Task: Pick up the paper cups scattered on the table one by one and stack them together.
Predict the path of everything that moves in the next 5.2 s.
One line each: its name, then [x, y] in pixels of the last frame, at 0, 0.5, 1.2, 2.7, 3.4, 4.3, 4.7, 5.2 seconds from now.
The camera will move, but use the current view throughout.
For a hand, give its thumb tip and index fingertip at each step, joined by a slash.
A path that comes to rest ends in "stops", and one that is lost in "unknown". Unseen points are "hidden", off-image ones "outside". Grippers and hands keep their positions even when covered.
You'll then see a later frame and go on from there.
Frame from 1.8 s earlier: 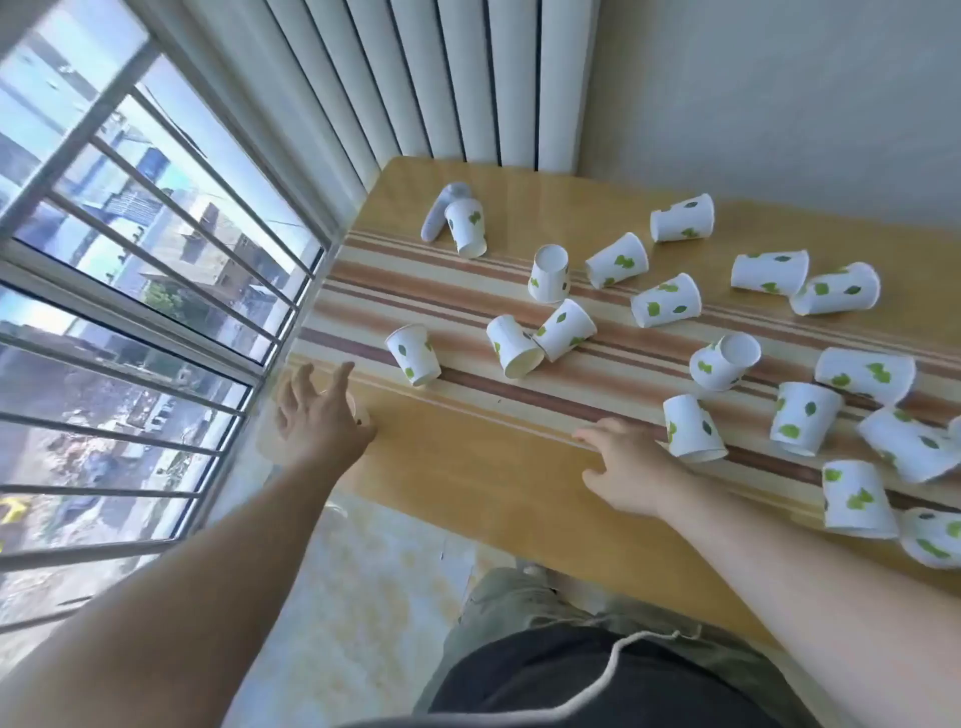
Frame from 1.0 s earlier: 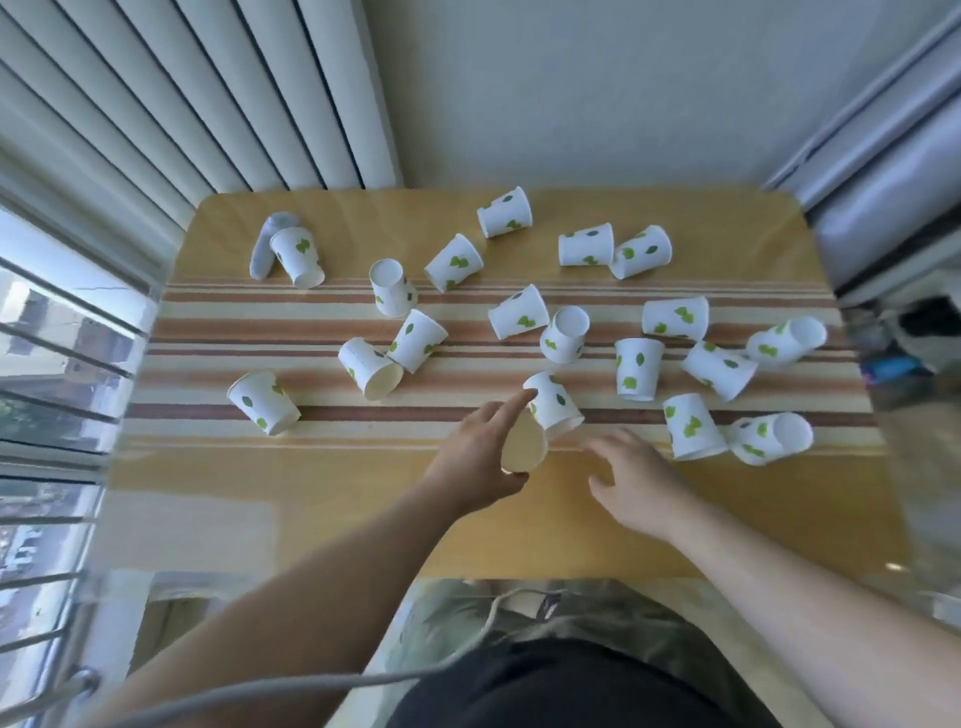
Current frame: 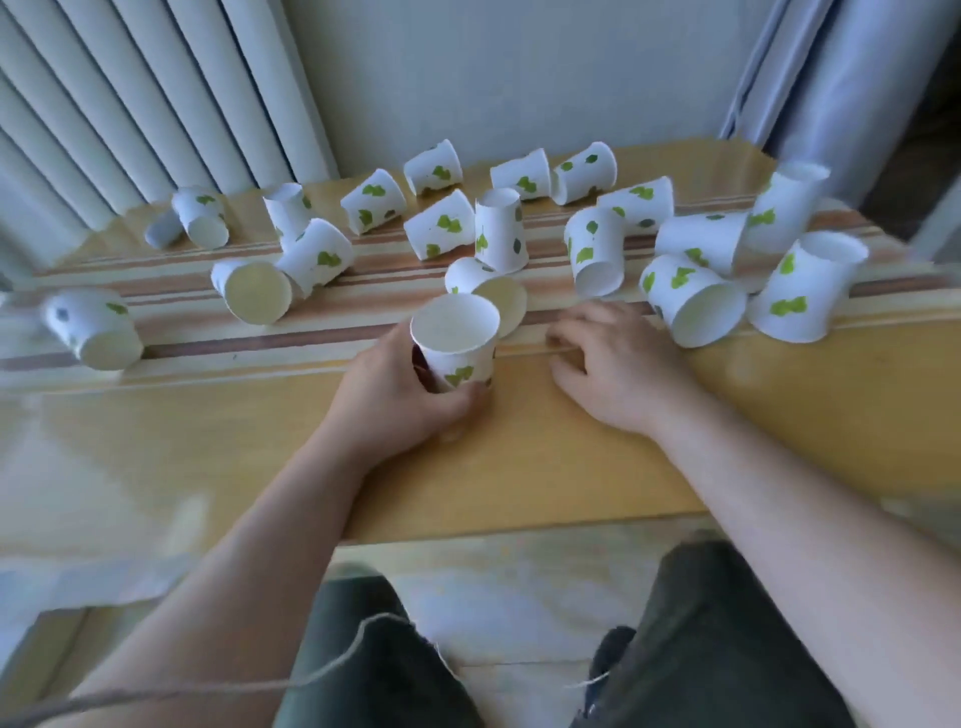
white paper cup with green leaves: [456, 345] [420, 310] [424, 297] [439, 257] [452, 273] [431, 262] [438, 264] [452, 275]
white paper cup with green leaves: [488, 290] [488, 290] [537, 241] [458, 237] [483, 257] hidden hidden hidden
white paper cup with green leaves: [596, 249] [596, 249] [596, 249] [563, 239] [530, 194] [433, 231] [444, 231] [470, 250]
white paper cup with green leaves: [500, 230] [500, 230] [500, 230] [500, 230] [500, 230] [491, 231] [542, 255] [530, 209]
left hand: [485, 389]/[461, 329] [437, 361]/[435, 325] [432, 339]/[407, 280] [457, 296]/[428, 235] [468, 309]/[447, 242] [448, 290]/[425, 254] [456, 288]/[428, 254] [464, 306]/[446, 247]
right hand: [553, 361]/[549, 338] [536, 358]/[533, 302] [539, 241]/[565, 210] [558, 251]/[578, 181] [500, 213]/[543, 166] [477, 249]/[469, 194] [526, 278]/[546, 220] [514, 214]/[541, 172]

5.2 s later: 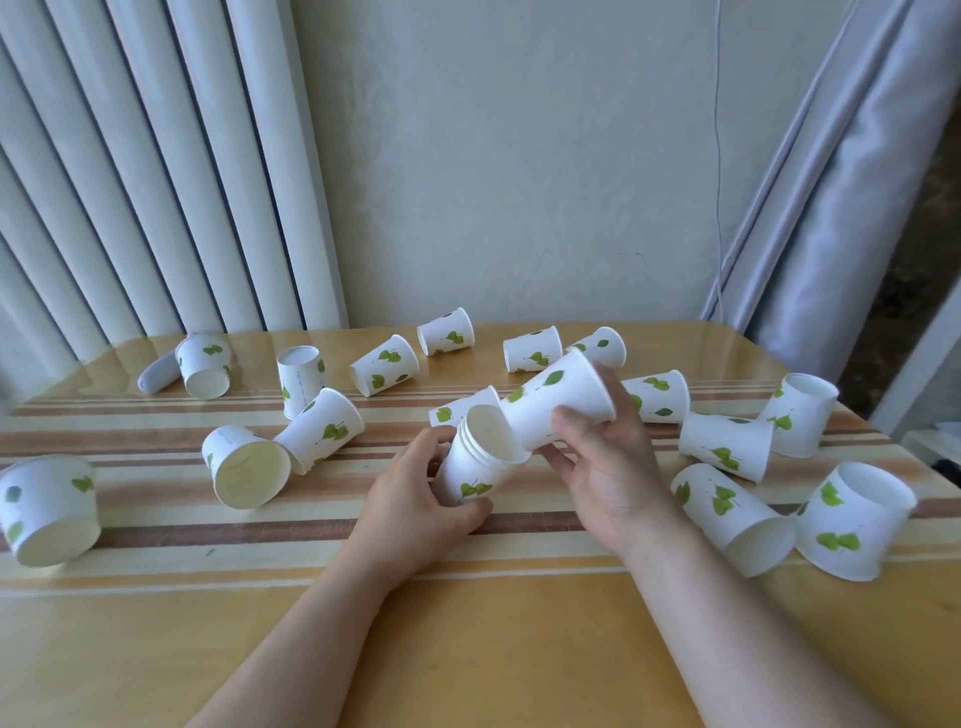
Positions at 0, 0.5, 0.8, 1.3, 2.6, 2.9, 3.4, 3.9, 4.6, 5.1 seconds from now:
white paper cup with green leaves: [475, 467] [507, 482] [557, 456] [546, 461] [461, 487] [464, 473] [466, 462] stops
white paper cup with green leaves: [556, 401] [534, 424] [599, 415] [583, 416] hidden hidden hidden hidden hidden hidden
white paper cup with green leaves: [461, 408] [461, 408] [461, 408] [480, 408] [440, 425] [458, 415] hidden hidden hidden hidden
white paper cup with green leaves: [320, 429] [320, 429] [320, 429] [320, 429] [320, 429] [352, 426] [423, 373] [455, 402] [456, 411] hidden
white paper cup with green leaves: [245, 465] [245, 465] [245, 465] [245, 465] [167, 471] [154, 473] [154, 473] [154, 473] [266, 451] [425, 385]
left hand: [487, 504]/[469, 435] [533, 523]/[493, 471] [473, 457]/[457, 450] [497, 423]/[463, 401] [326, 451]/[296, 403] [351, 462]/[326, 402] [452, 393]/[440, 377] [457, 436]/[411, 373] [297, 476]/[280, 442] [432, 383]/[400, 338]
right hand: [549, 419]/[569, 369] [485, 514]/[503, 430] [529, 480]/[553, 413] [528, 481]/[552, 420] [440, 504]/[462, 438] [440, 489]/[469, 433] [441, 484]/[464, 421] [447, 478]/[473, 421] [445, 483]/[472, 418] [447, 479]/[466, 419]

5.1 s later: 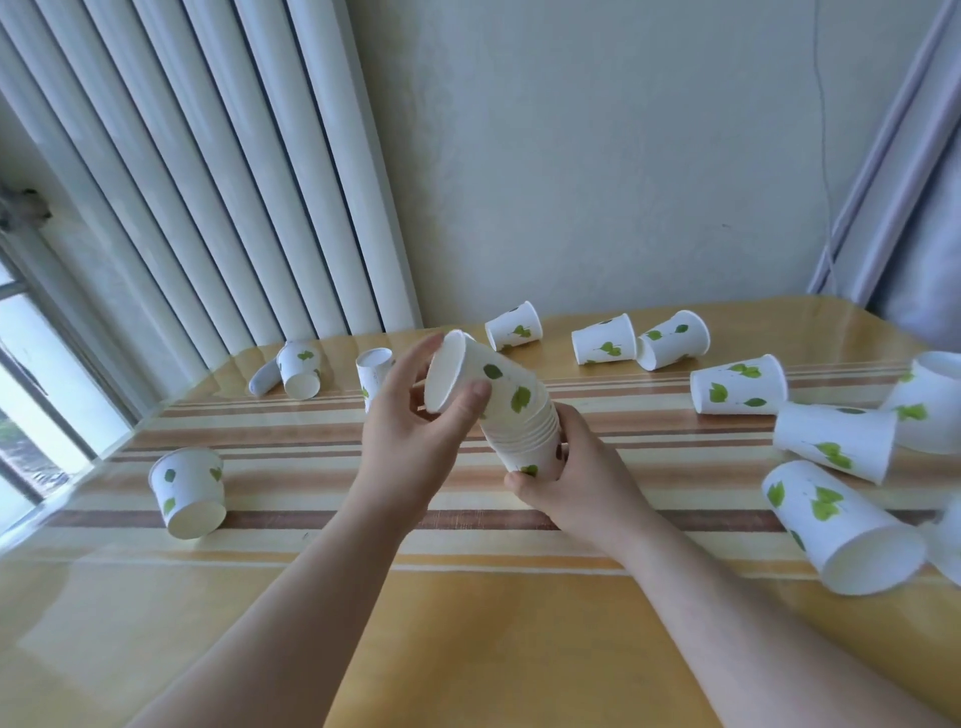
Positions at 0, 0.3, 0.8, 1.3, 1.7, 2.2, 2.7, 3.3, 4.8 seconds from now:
white paper cup with green leaves: [535, 459] [530, 460] [491, 485] [385, 489] [433, 469] [470, 450] [491, 435] stops
white paper cup with green leaves: [480, 383] [481, 392] [480, 415] [357, 433] [401, 413] hidden hidden hidden hidden
white paper cup with green leaves: [189, 491] [189, 491] [201, 482] [213, 474] [298, 372] [419, 373] [476, 379] [476, 374] hidden
white paper cup with green leaves: [375, 375] [375, 375] [375, 375] [375, 375] [375, 375] [375, 375] [375, 375] [380, 368] [477, 362]
left hand: [486, 381]/[455, 337] [505, 403]/[452, 339] [261, 492]/[246, 450] [238, 501]/[227, 453] [326, 408]/[330, 380] [455, 415]/[445, 379] [385, 408]/[353, 377] [401, 373]/[370, 367] [418, 374]/[421, 344]
right hand: [511, 474]/[528, 414] [507, 477]/[525, 416] [469, 502]/[493, 436] [359, 515]/[385, 449] [409, 491]/[428, 431] [446, 469]/[469, 418] [469, 449]/[495, 411] [466, 447]/[495, 415] [466, 442]/[495, 402]

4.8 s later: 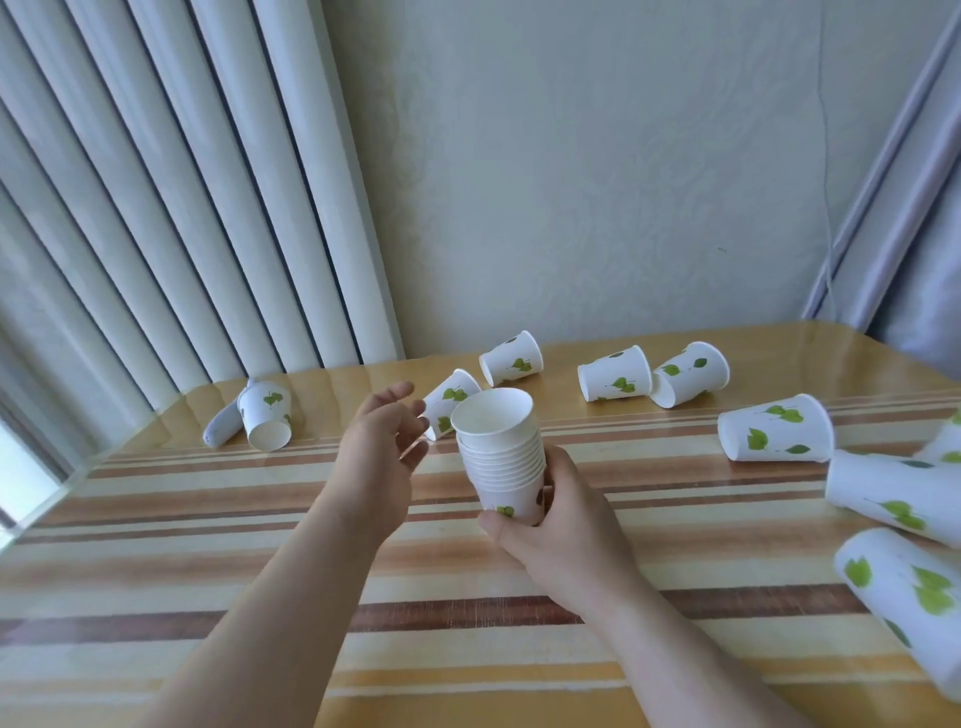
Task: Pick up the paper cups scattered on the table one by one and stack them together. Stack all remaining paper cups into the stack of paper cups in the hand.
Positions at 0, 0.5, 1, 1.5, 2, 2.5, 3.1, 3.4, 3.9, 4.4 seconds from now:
white paper cup with green leaves: [510, 501] [515, 502] [513, 503] [515, 503] [508, 503] [509, 502] [509, 502] [510, 504] [512, 502] [448, 496]
white paper cup with green leaves: [449, 402] [457, 394] [428, 352] [479, 396] [491, 420] [492, 419] hidden hidden hidden hidden
white paper cup with green leaves: [266, 414] [266, 414] [266, 414] [266, 414] [271, 408] [304, 405] [468, 375] [461, 369] [475, 398] [433, 403]
left hand: [419, 429]/[420, 392] [450, 422]/[437, 400] [448, 371]/[458, 353] [510, 433]/[500, 400] [293, 421]/[273, 390] [314, 427]/[259, 383] [514, 426]/[489, 384] [511, 408]/[485, 361] [510, 443]/[502, 398] [481, 476]/[446, 445]
right hand: [484, 516]/[515, 462] [487, 515]/[516, 460] [486, 515]/[515, 466] [484, 514]/[516, 466] [481, 517]/[509, 465] [481, 517]/[507, 467] [484, 517]/[509, 463] [485, 515]/[512, 464] [483, 516]/[512, 462] [473, 540]/[496, 455]

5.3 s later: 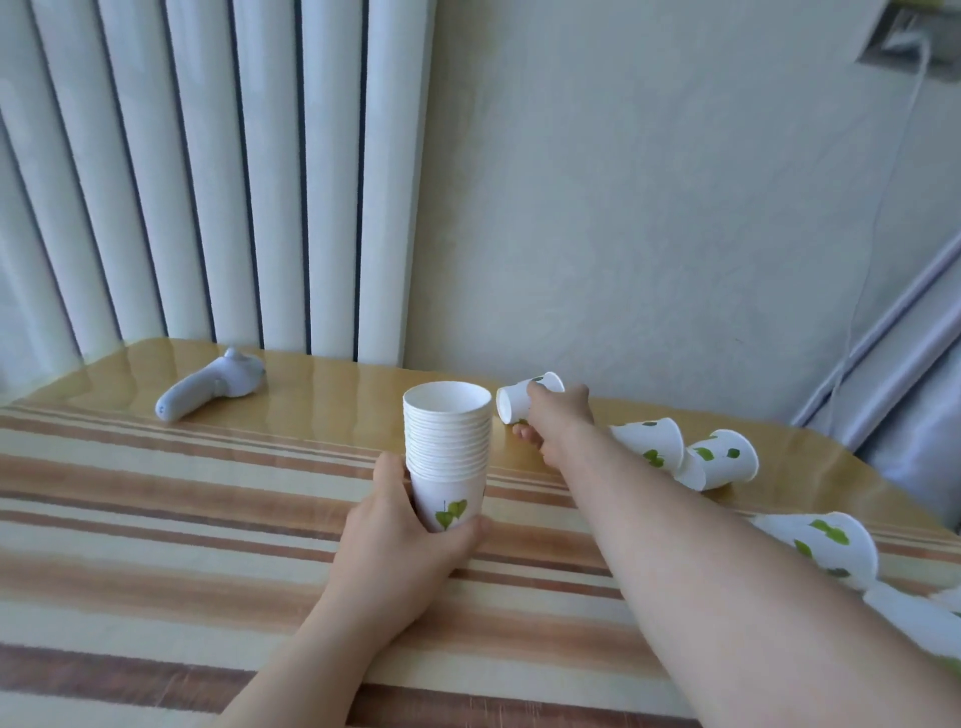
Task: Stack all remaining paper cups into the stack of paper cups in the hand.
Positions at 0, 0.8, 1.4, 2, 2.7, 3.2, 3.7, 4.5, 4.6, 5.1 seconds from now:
white paper cup with green leaves: [447, 500] [487, 536] [494, 543] [491, 537] [494, 546] [515, 565] [501, 532] [507, 548] [517, 565] [697, 700]
white paper cup with green leaves: [529, 398] [631, 465] [585, 466] [579, 459] hidden hidden hidden hidden hidden hidden
white paper cup with green leaves: [650, 444] [650, 444] [650, 444] [622, 453] [663, 461] [639, 479] [575, 429] hidden hidden hidden
white paper cup with green leaves: [719, 459] [719, 459] [719, 459] [719, 459] [719, 459] [719, 459] [668, 429] [694, 454] [700, 484] [922, 637]
left hand: [483, 521]/[428, 492] [515, 584]/[497, 509] [525, 592]/[504, 522] [522, 583]/[499, 505] [516, 593]/[505, 503] [552, 622]/[518, 519] [535, 572]/[498, 502] [532, 593]/[516, 502] [545, 619]/[528, 518] outside/[710, 620]
right hand: [537, 396]/[555, 393] [637, 479]/[624, 471] [648, 479]/[680, 436] [636, 452]/[630, 455] [662, 501]/[688, 447] [646, 521]/[699, 437] [662, 437]/[687, 422] [672, 455]/[685, 424] [670, 512]/[687, 450] [921, 704]/[918, 567]

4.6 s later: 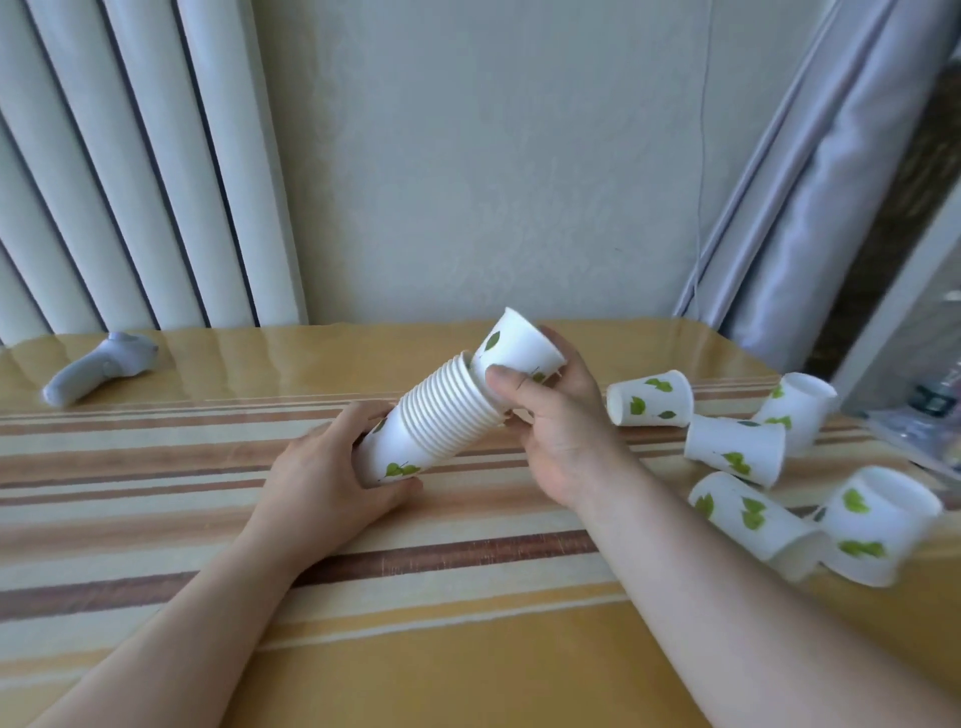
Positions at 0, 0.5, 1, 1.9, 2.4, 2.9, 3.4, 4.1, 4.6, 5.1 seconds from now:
white paper cup with green leaves: [389, 453] [520, 510] [593, 521] [568, 516] [570, 516] [518, 468] [502, 463] [501, 465] [519, 476] [514, 474]
white paper cup with green leaves: [515, 356] [762, 450] [817, 442] [783, 425] hidden hidden hidden hidden hidden hidden
white paper cup with green leaves: [755, 524] [755, 524] [757, 502] [759, 450] [686, 441] [554, 349] [552, 363] [566, 374] hidden hidden
white paper cup with green leaves: [650, 401] [650, 401] [650, 401] [650, 401] [650, 401] [650, 401] [631, 392] [644, 398] [655, 384] [616, 386]
white paper cup with green leaves: [736, 449] [736, 449] [736, 449] [736, 449] [736, 449] [736, 449] [736, 449] [736, 449] [736, 449] [716, 437]
left hand: [417, 489]/[395, 415] [543, 556]/[531, 455] [617, 560]/[583, 520] [607, 560]/[584, 471] [604, 559]/[580, 474] [553, 497]/[516, 435] [533, 491]/[497, 431] [529, 495]/[496, 429] [546, 507]/[518, 433] [544, 503]/[510, 431]
right hand: [488, 380]/[513, 334] [634, 461]/[658, 378] [796, 538]/[821, 474] [817, 462]/[856, 433] [736, 451]/[740, 394] [691, 436]/[700, 388] [666, 382]/[666, 409] [635, 382]/[704, 330] [643, 380]/[694, 329] [712, 467]/[723, 396]

